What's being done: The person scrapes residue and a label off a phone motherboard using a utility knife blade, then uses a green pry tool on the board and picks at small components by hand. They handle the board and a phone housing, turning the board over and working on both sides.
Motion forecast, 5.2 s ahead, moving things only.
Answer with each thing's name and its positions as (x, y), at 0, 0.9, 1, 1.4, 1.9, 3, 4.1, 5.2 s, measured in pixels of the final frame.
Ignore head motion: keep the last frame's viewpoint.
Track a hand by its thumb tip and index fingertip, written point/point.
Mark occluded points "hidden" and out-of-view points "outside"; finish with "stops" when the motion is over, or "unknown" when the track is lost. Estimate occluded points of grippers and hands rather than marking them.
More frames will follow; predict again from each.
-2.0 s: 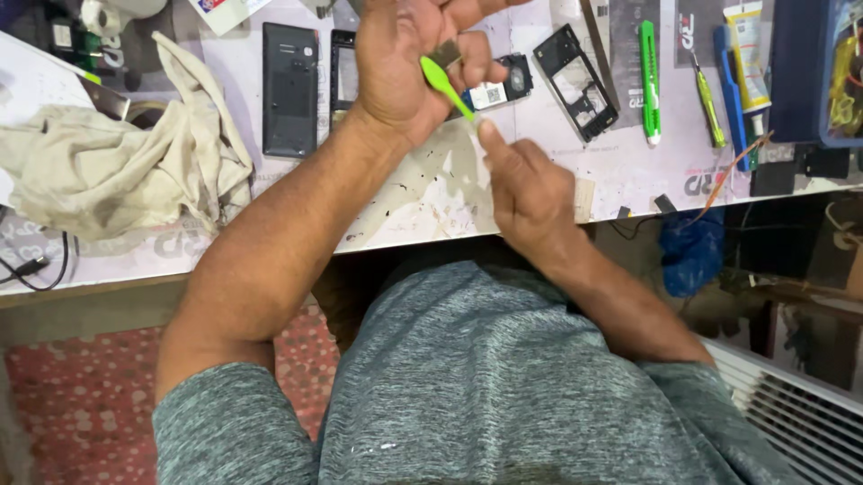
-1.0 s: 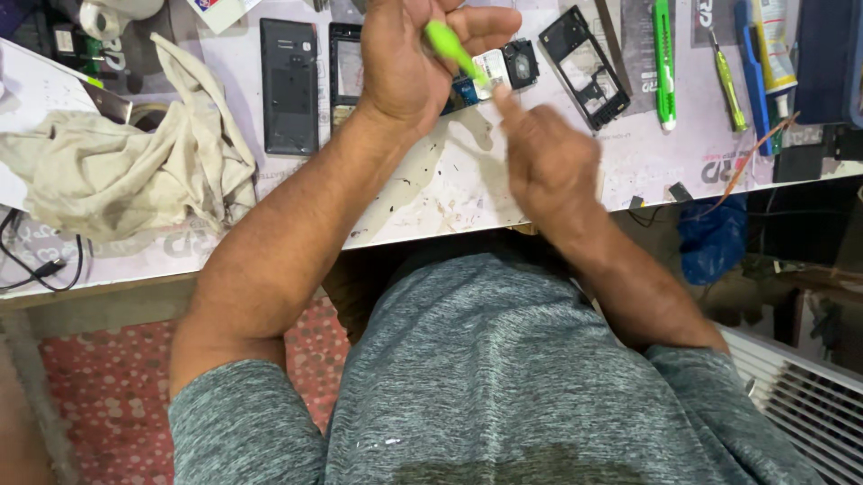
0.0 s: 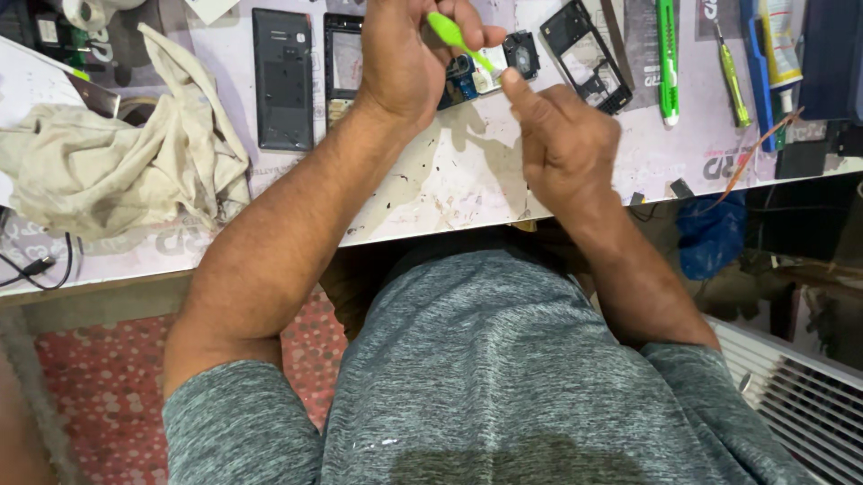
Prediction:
green and purple toothbrush: (498, 74) (507, 62) (489, 77) (501, 63) (484, 65) (484, 75) (515, 67) (511, 79)
left hand: outside/(460, 22) outside/(467, 24) outside/(443, 21) outside/(458, 12) outside outside outside outside
right hand: (521, 104)/(505, 68) (540, 94)/(513, 59) (523, 101)/(496, 70) (531, 97)/(505, 61) (519, 98)/(492, 67) (519, 109)/(496, 70) (550, 99)/(523, 67) (538, 104)/(515, 75)

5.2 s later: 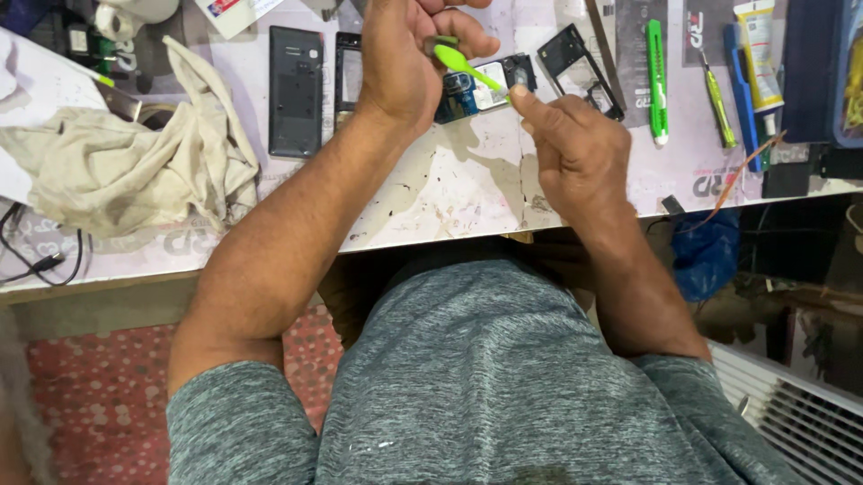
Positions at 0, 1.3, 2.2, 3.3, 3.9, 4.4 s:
green and purple toothbrush: (506, 93) (509, 87) (653, 98) (640, 87) stops
small metal shield plate: (440, 44) (433, 41) (447, 68) (466, 77) (468, 81) (463, 73)
green utility knife: (657, 82) (657, 82) (657, 82) (657, 82) (683, 71) (693, 53)
left hand: outside outside/(446, 21) outside outside outside outside/(503, 25)
right hand: (531, 117)/(509, 88) (529, 109)/(507, 85) (656, 129)/(655, 101) (696, 81)/(712, 63) (677, 92)/(690, 90) (693, 73)/(697, 53)

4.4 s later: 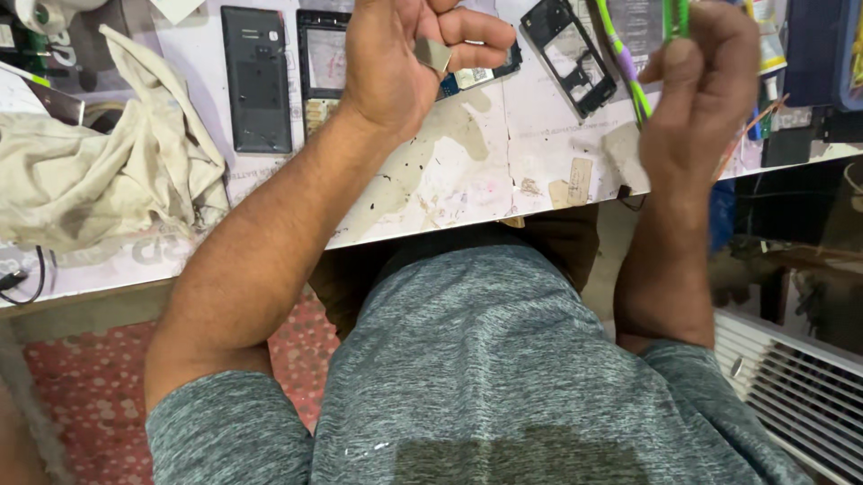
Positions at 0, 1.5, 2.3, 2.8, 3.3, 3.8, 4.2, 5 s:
small metal shield plate: (431, 54) hidden (472, 167) (473, 166) (467, 166) (473, 169) (468, 169) (463, 161)
green utility knife: (676, 24) (558, 72) (571, 136) (601, 158) (585, 168) (621, 189) (597, 234) (537, 214)
left hand: outside (461, 28)/(450, 40) (444, 197)/(447, 183) (465, 207)/(465, 172) (468, 238)/(458, 172) (488, 234)/(463, 177) (488, 231)/(458, 175) (488, 227)/(454, 168)
right hand: (677, 42)/(680, 20) (488, 111)/(491, 94) (568, 139)/(555, 132) (598, 187)/(590, 163) (592, 193)/(578, 180) (624, 157)/(621, 118) (553, 223)/(557, 192) (512, 204)/(510, 191)

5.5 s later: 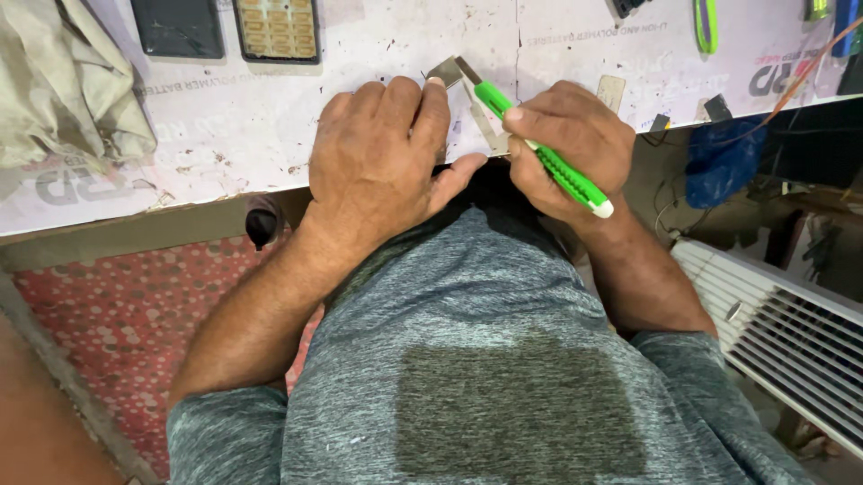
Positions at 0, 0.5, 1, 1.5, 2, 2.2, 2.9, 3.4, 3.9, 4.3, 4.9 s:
small metal shield plate: (445, 73) (442, 77) (448, 79) (447, 82) (446, 84) (445, 73) (441, 61) stops
green utility knife: (539, 147) (558, 141) (581, 141) (566, 137) (568, 134) (575, 120) (571, 112) (571, 110) (568, 116) (568, 120) (593, 101)
left hand: (478, 163)/(435, 84) (476, 161)/(434, 93) (473, 177)/(438, 97) (470, 166)/(432, 96) (455, 157)/(431, 98) (451, 151)/(429, 89) (446, 127)/(418, 85) (447, 125)/(419, 79) (450, 124)/(421, 76) (449, 125)/(418, 82) (446, 123)/(412, 90)
right hand: (511, 129)/(511, 112) (535, 132)/(542, 102) (543, 128)/(552, 105) (522, 124)/(528, 102) (514, 126)/(519, 103) (509, 99)/(513, 79) (500, 83)/(511, 71) (500, 83)/(509, 73) (500, 88)/(509, 78) (501, 75)/(503, 69) (513, 63)/(529, 45)

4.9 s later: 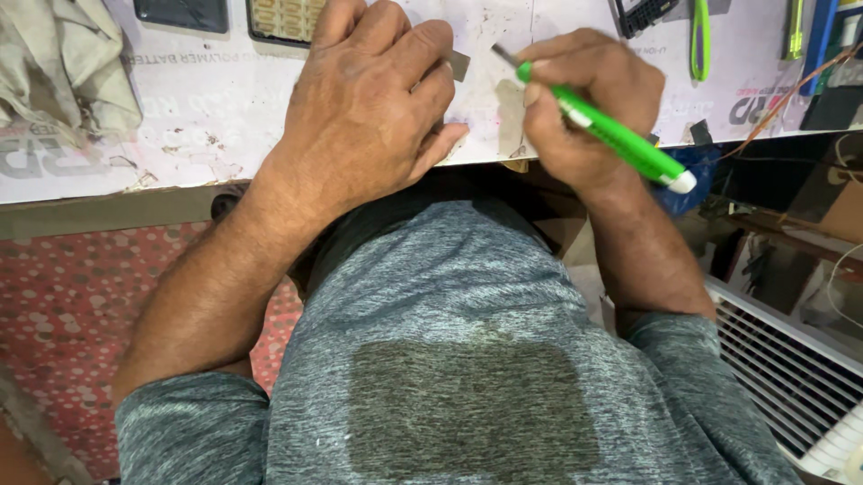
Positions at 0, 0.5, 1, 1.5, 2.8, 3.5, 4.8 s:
green utility knife: (599, 124) (605, 112) (560, 153) (537, 155) (546, 148) stops
left hand: (456, 131)/(427, 95) (450, 133)/(443, 74) (447, 110)/(440, 83) (435, 104)/(421, 101) (443, 97)/(423, 103) stops
right hand: (525, 79)/(544, 65) (537, 67)/(555, 56) (497, 108)/(509, 98) (482, 104)/(499, 95) stops

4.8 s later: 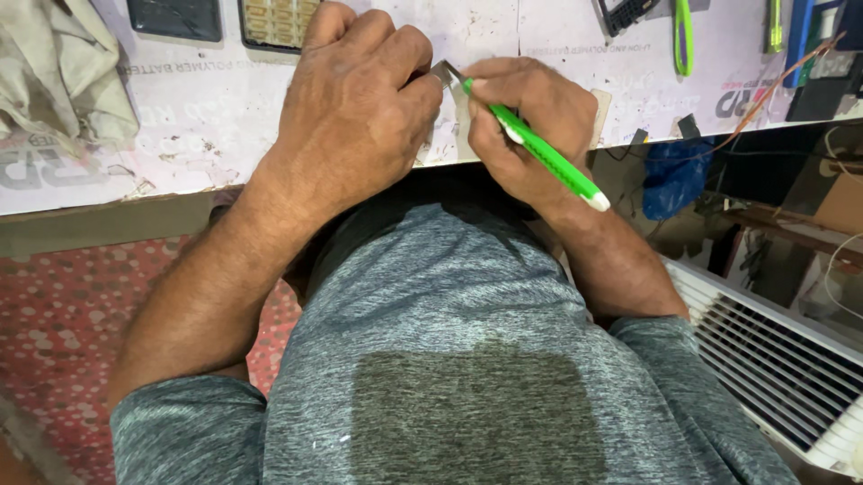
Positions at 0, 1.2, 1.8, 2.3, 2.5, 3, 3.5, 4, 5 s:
green utility knife: (531, 141) (534, 145) (561, 151) (579, 154) (554, 158) (538, 152) (534, 153) (530, 158) (553, 164)
left hand: (431, 94)/(416, 96) (429, 98)/(425, 90) (419, 97)/(438, 73) (437, 116)/(422, 98) (424, 98)/(415, 91) (413, 86)/(415, 91) stops
right hand: (475, 99)/(487, 89) (478, 101)/(493, 92) (499, 101)/(519, 94) (511, 110)/(528, 102) (489, 117)/(504, 109) (471, 110)/(486, 100) (472, 112)/(485, 101) (471, 114)/(486, 107) (485, 118)/(502, 111)

